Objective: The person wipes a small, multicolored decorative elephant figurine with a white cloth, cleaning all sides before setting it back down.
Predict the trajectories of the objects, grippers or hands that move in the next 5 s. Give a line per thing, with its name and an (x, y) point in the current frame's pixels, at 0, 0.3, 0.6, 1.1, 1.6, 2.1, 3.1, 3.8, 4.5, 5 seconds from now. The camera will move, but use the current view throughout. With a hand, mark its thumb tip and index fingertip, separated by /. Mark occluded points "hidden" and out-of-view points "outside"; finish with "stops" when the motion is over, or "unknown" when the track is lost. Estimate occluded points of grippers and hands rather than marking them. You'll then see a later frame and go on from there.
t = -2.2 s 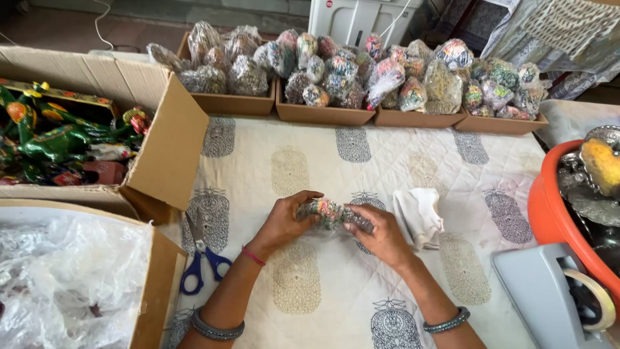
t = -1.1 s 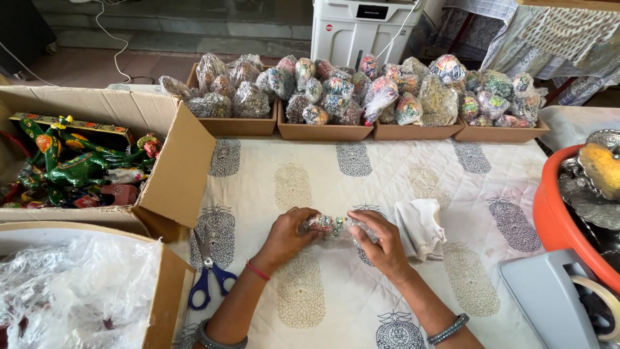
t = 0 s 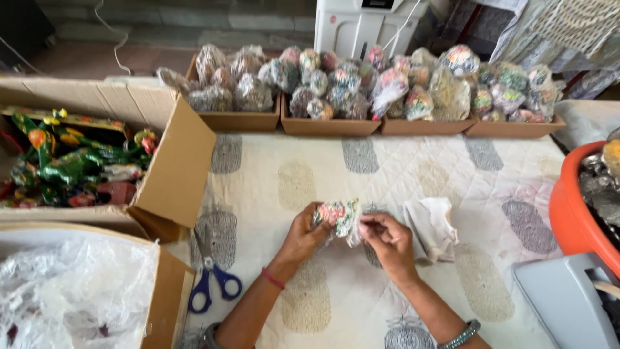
small multicolored figurine in clear plastic wrap: (339, 216) (342, 217) (345, 216) (333, 215) (343, 218) (343, 220) (343, 220) (349, 223) stops
left hand: (335, 219)/(333, 211) (338, 224)/(339, 214) (341, 228)/(340, 210) (328, 224)/(327, 203) (336, 234)/(341, 205) (342, 239)/(337, 205) (333, 227)/(338, 205) (336, 229)/(339, 222) (327, 229)/(338, 219) (335, 236)/(340, 223)
right hand: (363, 230)/(362, 219) (356, 227)/(361, 207) (353, 228)/(358, 226) (354, 233)/(348, 223) (351, 231)/(362, 197) (356, 231)/(354, 227) (366, 225)/(366, 221) (368, 222)/(367, 218) (362, 225)/(361, 223) (367, 221)/(365, 220)

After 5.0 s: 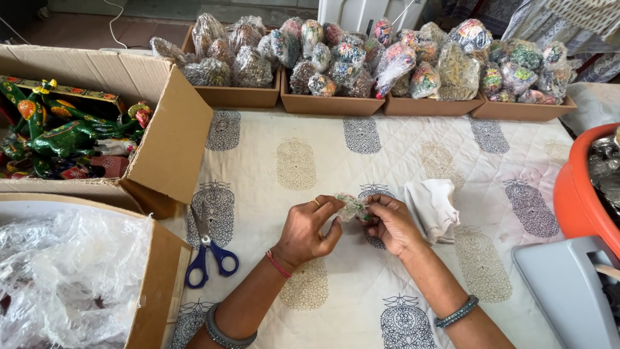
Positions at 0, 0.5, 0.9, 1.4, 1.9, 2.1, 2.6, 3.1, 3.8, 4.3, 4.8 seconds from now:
left hand: (335, 219)/(341, 206) (339, 208)/(339, 188) (328, 210)/(339, 199) (326, 207)/(334, 197) (329, 216)/(341, 207) (341, 215)/(344, 208) (340, 219)/(346, 210) (342, 219)/(345, 210) (342, 215)/(341, 207) (346, 221)/(347, 197) (341, 213)/(342, 204)
right hand: (369, 204)/(366, 203) (367, 206)/(365, 205) (362, 206)/(358, 203) (351, 214)/(352, 207) (354, 215)/(358, 208) (354, 215)/(357, 207) (355, 212)/(357, 201) (356, 213)/(354, 199) (355, 218)/(349, 204) (358, 212)/(358, 195) (352, 223)/(350, 197)

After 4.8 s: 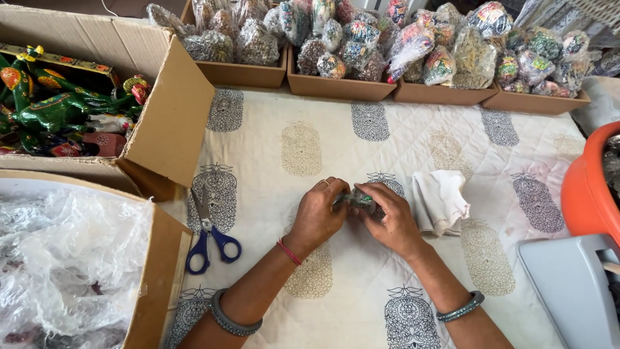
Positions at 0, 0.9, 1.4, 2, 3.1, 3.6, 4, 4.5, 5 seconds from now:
small multicolored figurine in clear plastic wrap: (356, 201) (357, 201) (357, 203) (355, 201) (354, 199) (353, 202) (353, 202) (346, 195) (348, 191)
right hand: (357, 213)/(356, 186) (357, 212)/(357, 192) (358, 213)/(356, 191) (359, 212)/(356, 190) (353, 209)/(359, 179) (357, 211)/(357, 201) (354, 208)/(359, 202) (365, 196)/(366, 182) (356, 205)/(359, 188)

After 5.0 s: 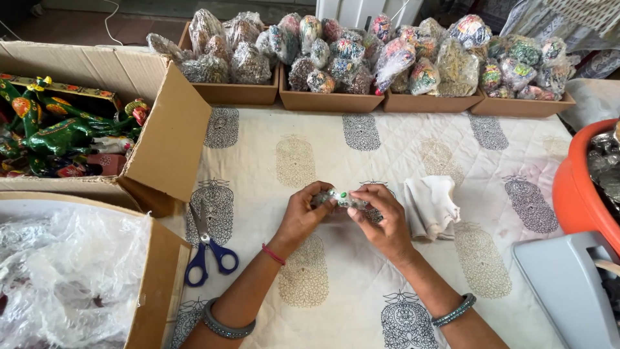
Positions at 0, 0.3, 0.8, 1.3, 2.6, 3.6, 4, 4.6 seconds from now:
left hand: (335, 201)/(336, 191) (338, 212)/(342, 196) (334, 210)/(333, 190) (329, 208)/(337, 193) (339, 215)/(342, 204) stops

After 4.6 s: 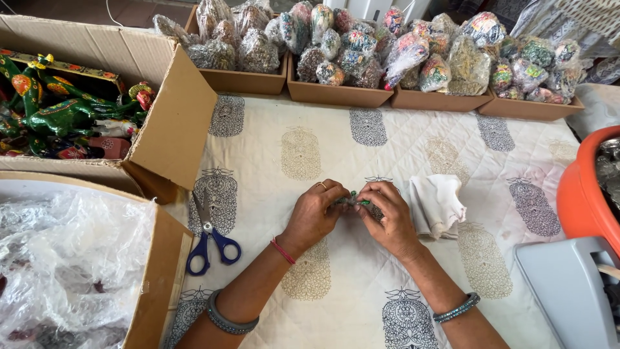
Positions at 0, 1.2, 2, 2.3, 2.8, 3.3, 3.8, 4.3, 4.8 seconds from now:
right hand: (357, 208)/(358, 201) (361, 206)/(354, 191) (362, 206)/(361, 190) (363, 207)/(361, 192) (365, 205)/(366, 199) (390, 190)/(394, 184) (459, 241)/(463, 234) outside outside

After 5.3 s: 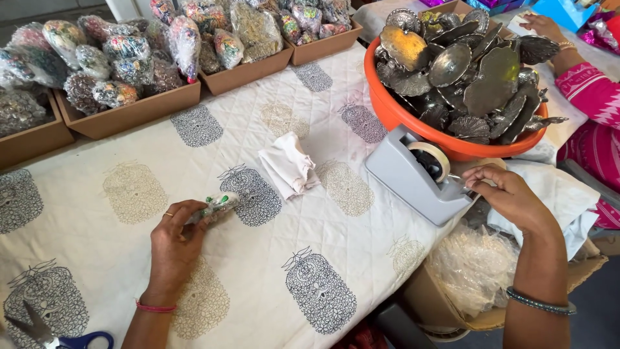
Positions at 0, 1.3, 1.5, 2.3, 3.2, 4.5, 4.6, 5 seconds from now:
small multicolored figurine in clear plastic wrap: (217, 206) (224, 201) (224, 202) (241, 202) (244, 204) (235, 198) (236, 196) (233, 200)
strip of clear adhesive tape: (459, 180) hidden hidden (250, 190) (250, 195) hidden hidden hidden
left hand: (208, 221)/(207, 205) (218, 213)/(214, 202) (219, 217)/(216, 206) (233, 217)/(233, 209) (236, 219)/(234, 206) (229, 212)/(226, 199) stops
right hand: (474, 186)/(465, 179) (513, 190)/(514, 200) unknown

